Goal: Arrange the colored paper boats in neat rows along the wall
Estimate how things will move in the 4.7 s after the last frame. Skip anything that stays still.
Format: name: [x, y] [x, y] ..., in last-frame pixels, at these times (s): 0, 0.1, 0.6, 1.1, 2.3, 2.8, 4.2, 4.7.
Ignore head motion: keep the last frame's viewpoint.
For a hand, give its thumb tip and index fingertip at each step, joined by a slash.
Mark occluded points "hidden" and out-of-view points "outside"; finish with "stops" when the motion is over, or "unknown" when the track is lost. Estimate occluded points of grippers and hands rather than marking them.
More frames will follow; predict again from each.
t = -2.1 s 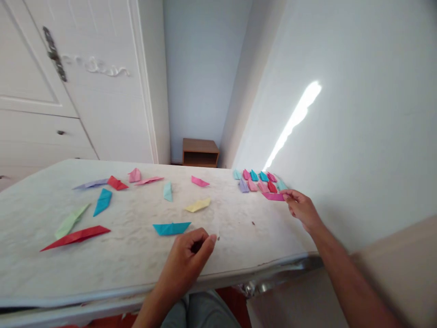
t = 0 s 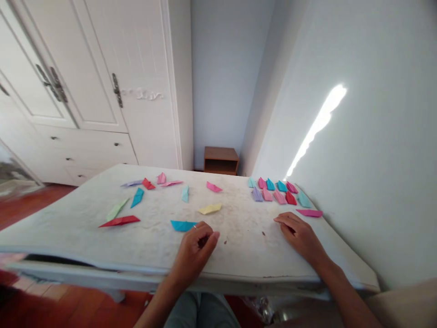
blue flat paper boat: [183, 226] [189, 228] [187, 224] [213, 208] [286, 210] stops
left hand: [215, 231]/[211, 244] [198, 226]/[196, 227] [181, 228]/[180, 227] [202, 215]/[201, 206] [279, 205]/[278, 207] [283, 198]/[283, 200] [292, 212]/[292, 207] [231, 228]/[233, 231]
right hand: [282, 223]/[274, 222] [282, 224]/[275, 223] [283, 225]/[278, 224] [282, 226]/[276, 226] [285, 234]/[274, 233] [284, 232]/[275, 232] stops

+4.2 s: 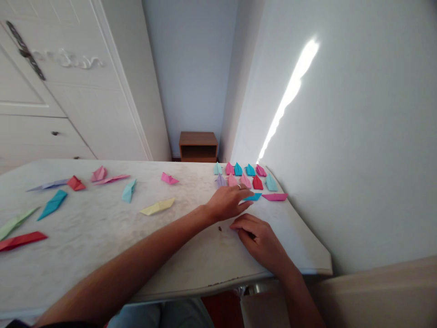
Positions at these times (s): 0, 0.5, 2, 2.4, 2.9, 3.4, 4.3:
yellow paper boat: [158, 208] [158, 208] [144, 208] [125, 226] [167, 213] [217, 196] [213, 198]
left hand: [251, 203]/[254, 196] [168, 235]/[176, 237] [110, 243]/[123, 244] [103, 237]/[116, 226] [109, 238]/[116, 240] [110, 237]/[116, 238] [113, 236]/[117, 239]
right hand: [239, 228]/[229, 231] [236, 230]/[230, 232] [142, 211]/[157, 208] [128, 226]/[142, 220] [171, 215]/[179, 209] [221, 193]/[222, 191] [215, 209]/[213, 199]

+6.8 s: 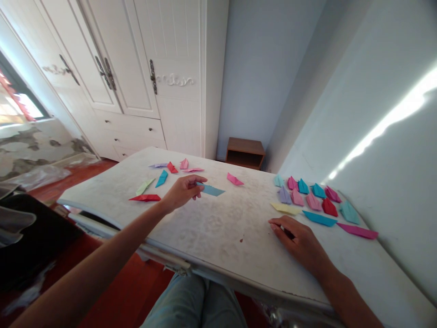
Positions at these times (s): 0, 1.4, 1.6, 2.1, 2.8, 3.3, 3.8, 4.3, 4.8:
pale blue flat paper boat: [212, 190] [363, 241] [360, 243] [365, 246] [368, 246] stops
bright pink flat paper boat: [235, 180] [235, 180] [235, 180] [235, 180] [235, 180] [235, 180] [235, 180] [232, 178] [224, 182]
left hand: [206, 187]/[207, 182] [362, 234]/[352, 233] [367, 238]/[350, 236] [368, 252]/[356, 240] [386, 238]/[375, 231] [276, 220]/[280, 220] [212, 212]/[216, 215] stops
right hand: [274, 226]/[268, 225] [273, 234]/[267, 217] [274, 233]/[267, 215] [274, 235]/[264, 216] [275, 234]/[266, 224] [276, 237]/[266, 234] [263, 225]/[259, 222] [233, 179]/[236, 177] [226, 184]/[228, 185]

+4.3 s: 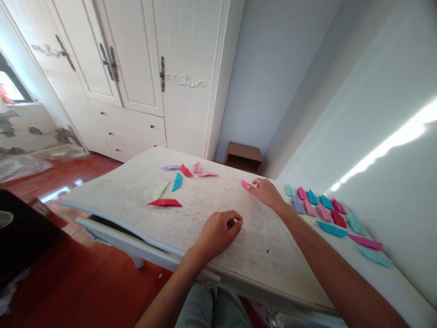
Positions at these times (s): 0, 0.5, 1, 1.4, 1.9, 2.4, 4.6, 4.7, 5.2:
bright pink flat paper boat: [248, 185] [241, 189] [249, 201] [290, 226] [342, 245] [334, 242] [337, 240] stops
pink paper sailboat: [197, 168] [197, 168] hidden hidden hidden hidden [219, 171] [231, 178] [283, 194]
left hand: [239, 222]/[243, 223] [240, 223]/[244, 224] [241, 221]/[244, 222] [244, 222]/[243, 224] [245, 223]/[240, 222] [246, 223]/[239, 222] [218, 169]/[216, 167] [231, 176]/[226, 174] [286, 192]/[274, 191]
right hand: [250, 187]/[252, 184] [246, 191]/[246, 192] [262, 203]/[259, 202] [304, 228]/[300, 220] [362, 244]/[350, 238] [345, 247]/[340, 240] [333, 256]/[327, 248] [334, 255]/[327, 247] [338, 251]/[328, 247]

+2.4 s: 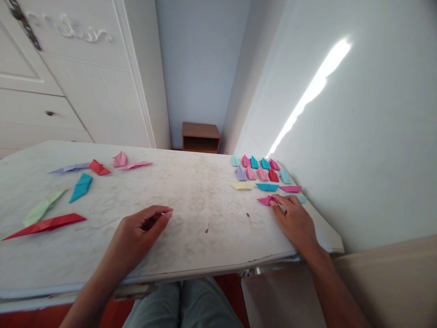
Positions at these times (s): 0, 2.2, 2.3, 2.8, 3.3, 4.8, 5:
pink paper sailboat: hidden [133, 161] [144, 167] [202, 172] [224, 163] [228, 169] [228, 169]
left hand: [172, 217]/[171, 215] [129, 158]/[131, 156] [140, 165]/[141, 163] [202, 170]/[196, 171] [223, 162]/[219, 160] [136, 215]/[140, 218] [132, 218]/[138, 221]
right hand: [274, 203]/[272, 197] [266, 214]/[263, 207] [265, 213]/[263, 207] [267, 210]/[262, 207] [269, 208]/[262, 207] [237, 208]/[236, 204] [181, 196]/[180, 190]

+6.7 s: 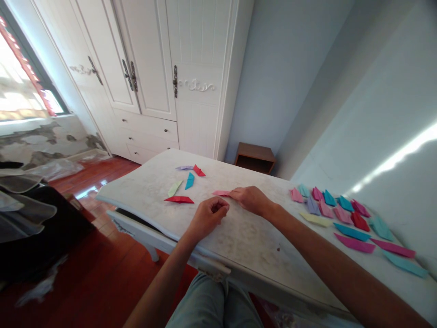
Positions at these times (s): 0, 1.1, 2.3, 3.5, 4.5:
light pink flat paper boat: [222, 193] [283, 207] [312, 231] [315, 229] [315, 229]
long red paper boat: [180, 200] [180, 200] [180, 200] [180, 200] [223, 211]
left hand: [229, 208]/[227, 211] [233, 207]/[228, 208] [230, 207]/[225, 205] [207, 197]/[205, 197] [212, 212]/[214, 215]
right hand: [234, 198]/[227, 197] [305, 213]/[295, 209] [322, 244]/[313, 232] [317, 251]/[316, 257] [316, 252]/[316, 255]

